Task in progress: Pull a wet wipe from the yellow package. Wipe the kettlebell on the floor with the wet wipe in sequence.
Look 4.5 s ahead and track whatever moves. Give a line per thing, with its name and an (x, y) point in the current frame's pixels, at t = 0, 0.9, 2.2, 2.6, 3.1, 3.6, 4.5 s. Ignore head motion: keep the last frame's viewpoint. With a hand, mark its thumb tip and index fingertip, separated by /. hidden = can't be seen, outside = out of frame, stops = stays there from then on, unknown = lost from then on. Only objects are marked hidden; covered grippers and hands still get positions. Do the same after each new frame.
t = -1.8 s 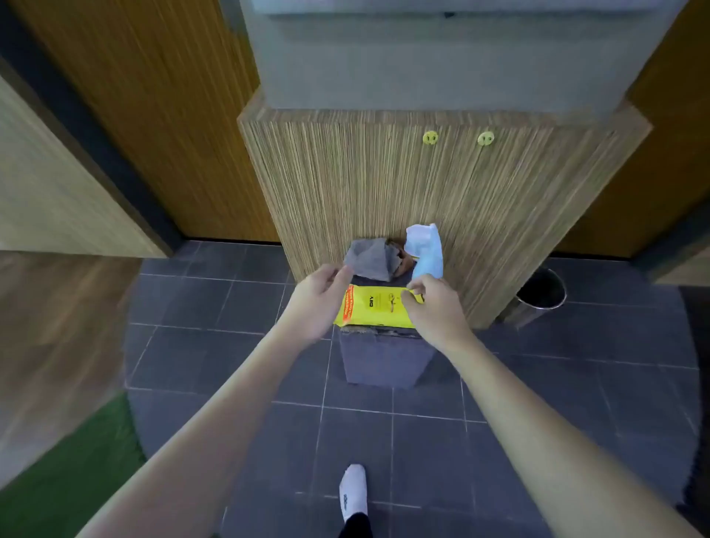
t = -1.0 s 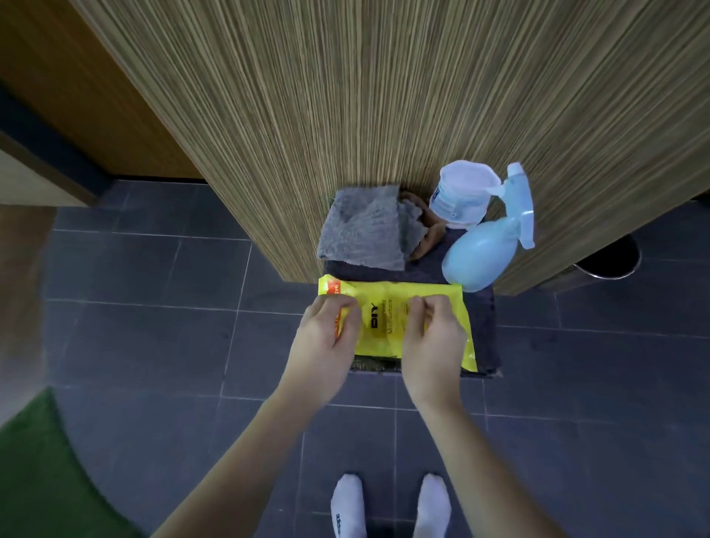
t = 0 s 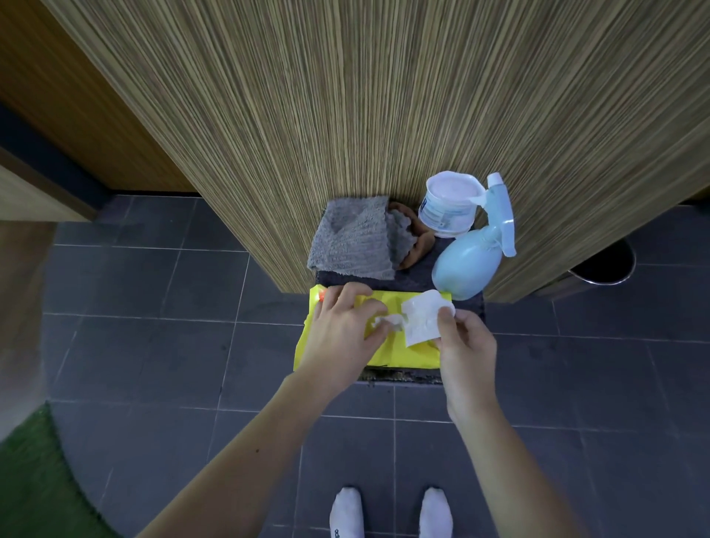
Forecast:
white wet wipe: (388, 322) (348, 291) hidden hidden hidden hidden hidden
yellow wet wipe package: (377, 329) (393, 334) hidden hidden hidden hidden hidden
left hand: (387, 323)/(383, 318) (365, 274)/(342, 272) unknown
right hand: (445, 310)/(434, 321) (359, 356)/(369, 322) unknown

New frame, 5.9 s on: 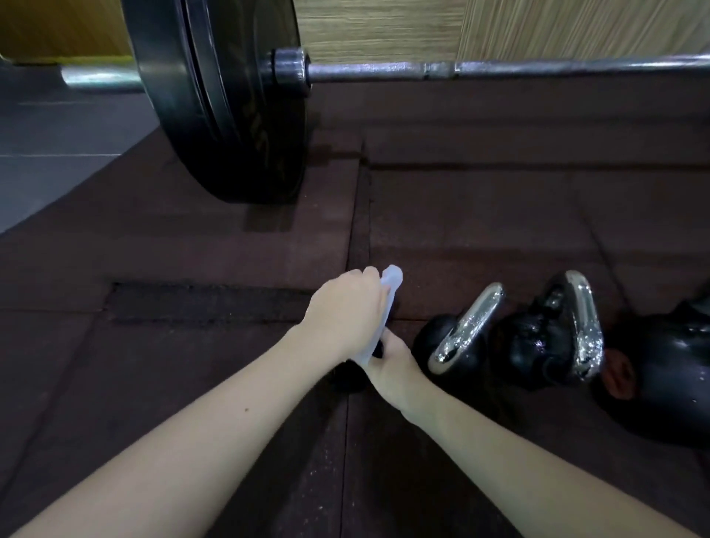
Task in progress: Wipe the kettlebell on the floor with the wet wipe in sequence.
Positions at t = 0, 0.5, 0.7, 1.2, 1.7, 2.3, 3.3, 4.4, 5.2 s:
white wet wipe: (385, 302) (329, 352) (367, 305) (329, 358) (316, 310) (357, 325) (387, 288) (510, 290) (487, 327)
left hand: (372, 298)/(368, 290) (339, 356)/(323, 358) (366, 309)/(342, 307) (327, 367)/(320, 357) (365, 303)/(374, 287) (354, 311)/(329, 331) (383, 287)/(362, 285) (510, 308)/(502, 293) (473, 363)/(477, 322)
right hand: (350, 351)/(351, 334) (349, 347)/(353, 326) (344, 351)/(354, 330) (346, 347)/(355, 326) (342, 350)/(350, 335) (345, 350)/(354, 328) (342, 344)/(354, 328) (454, 356)/(472, 323) (456, 359)/(461, 328)

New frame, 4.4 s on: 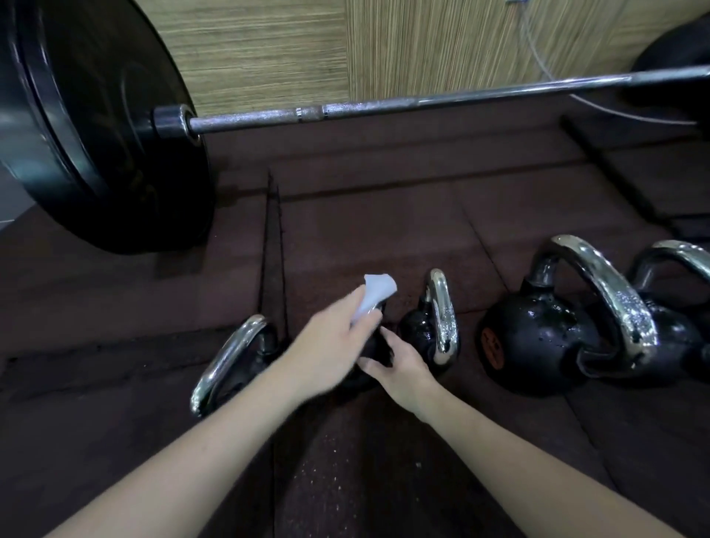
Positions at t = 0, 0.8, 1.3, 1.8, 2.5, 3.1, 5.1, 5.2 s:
white wet wipe: (374, 295) (360, 330) (382, 298) (384, 298) (378, 282) (377, 295) hidden (444, 254)
left hand: (372, 311)/(372, 298) (352, 364)/(351, 327) (378, 309)/(367, 307) (363, 295)/(366, 296) (362, 290)/(365, 299) (355, 311)/(359, 305) unknown
right hand: (356, 361)/(375, 328) (357, 364)/(365, 334) (356, 360)/(369, 332) (363, 363)/(371, 337) (357, 361)/(372, 326) (355, 361)/(372, 327) (444, 339)/(437, 312) (443, 339)/(440, 307)

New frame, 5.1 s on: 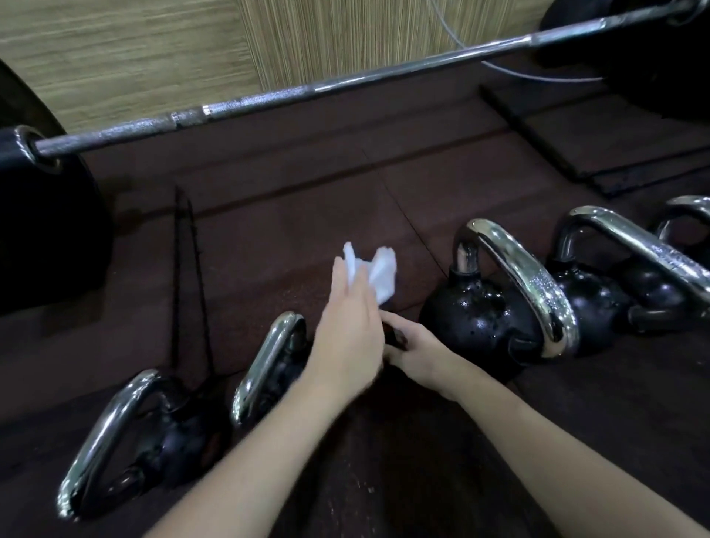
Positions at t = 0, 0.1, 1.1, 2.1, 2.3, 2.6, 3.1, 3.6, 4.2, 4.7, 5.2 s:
white wet wipe: hidden (358, 258) (356, 297) (352, 357) (361, 320) (410, 271) (503, 177) (531, 262) (541, 265) (528, 243) (523, 241)

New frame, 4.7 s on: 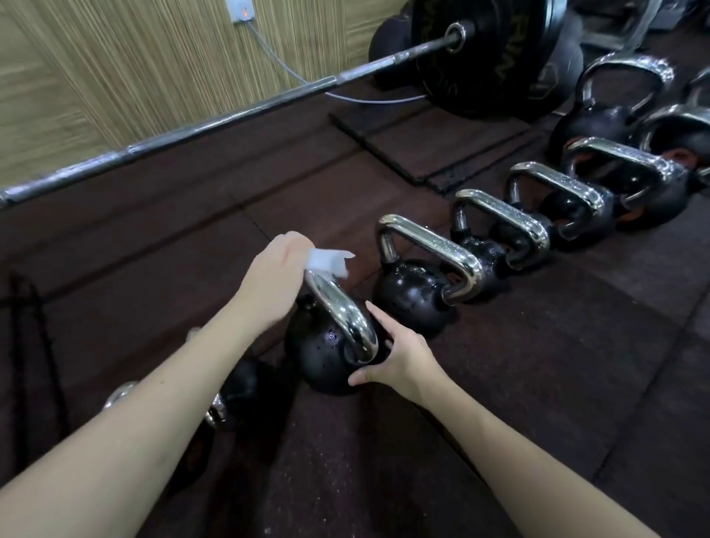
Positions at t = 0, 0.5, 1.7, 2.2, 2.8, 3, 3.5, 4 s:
white wet wipe: (328, 263) (325, 261) (341, 300) (260, 256) (454, 235) (457, 248) (472, 259) (471, 269)
left hand: (306, 252)/(307, 271) (293, 250)/(303, 263) (348, 310)/(367, 333) (252, 251)/(253, 271) (463, 244)/(458, 242) (442, 223)/(429, 242) (461, 252)/(463, 251) (461, 259)/(463, 259)
right hand: (349, 392)/(366, 305) (349, 396)/(368, 304) (353, 369)/(365, 339) (372, 369)/(385, 318) (423, 337)/(444, 301) (423, 336)/(444, 291) stops

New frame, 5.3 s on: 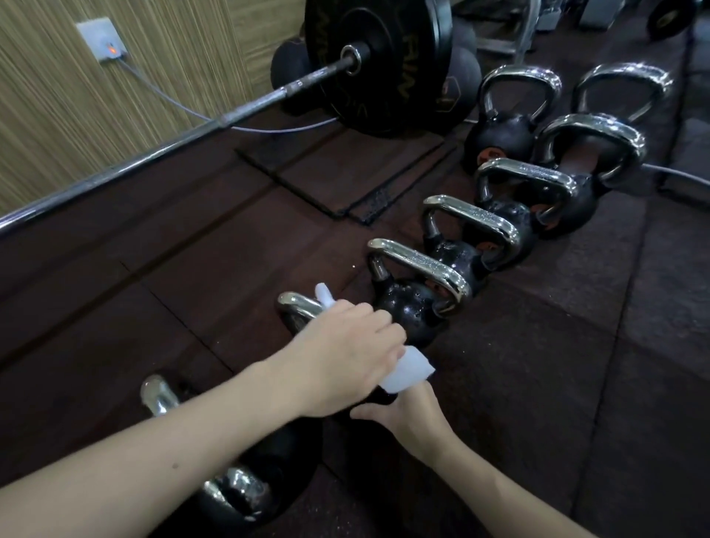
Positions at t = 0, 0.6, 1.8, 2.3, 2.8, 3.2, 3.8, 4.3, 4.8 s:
white wet wipe: (399, 365) (367, 321) (398, 256) (415, 260) (459, 272) (420, 255) (414, 258) (413, 241) (457, 277)
left hand: (393, 345)/(378, 353) (365, 312)/(361, 334) (382, 255)/(385, 262) (410, 249)/(397, 260) (451, 271)/(458, 269) (414, 262)/(419, 258) (419, 244)/(399, 254) (399, 232)/(389, 254) (462, 281)/(459, 278)
right hand: (354, 415)/(372, 368) (432, 349)/(451, 310) (418, 338)/(435, 301) (417, 338)/(435, 299) (416, 347)/(430, 316) (418, 342)/(433, 307) (421, 347)/(435, 311) (421, 346)/(436, 310) (447, 338)/(449, 314)

